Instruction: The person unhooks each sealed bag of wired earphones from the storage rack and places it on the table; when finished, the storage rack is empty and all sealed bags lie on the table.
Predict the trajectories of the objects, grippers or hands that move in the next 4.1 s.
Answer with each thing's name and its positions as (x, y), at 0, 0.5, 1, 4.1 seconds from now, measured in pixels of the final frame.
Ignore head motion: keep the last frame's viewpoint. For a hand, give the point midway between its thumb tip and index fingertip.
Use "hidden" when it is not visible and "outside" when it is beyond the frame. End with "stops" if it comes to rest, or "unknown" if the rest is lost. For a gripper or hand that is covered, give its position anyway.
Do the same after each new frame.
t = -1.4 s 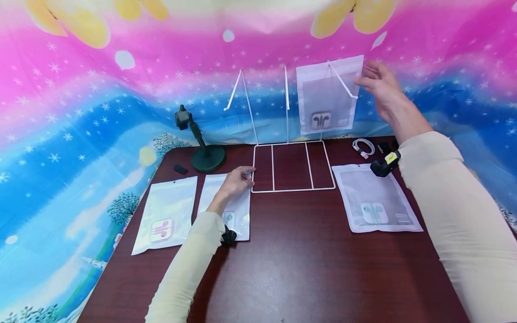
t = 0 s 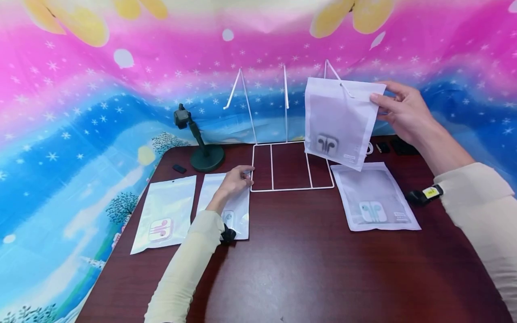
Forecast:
sealed white bag with black earphones: (341, 123) (350, 135) (357, 139) (442, 197)
right hand: (363, 91) (377, 97) (387, 101) (454, 151)

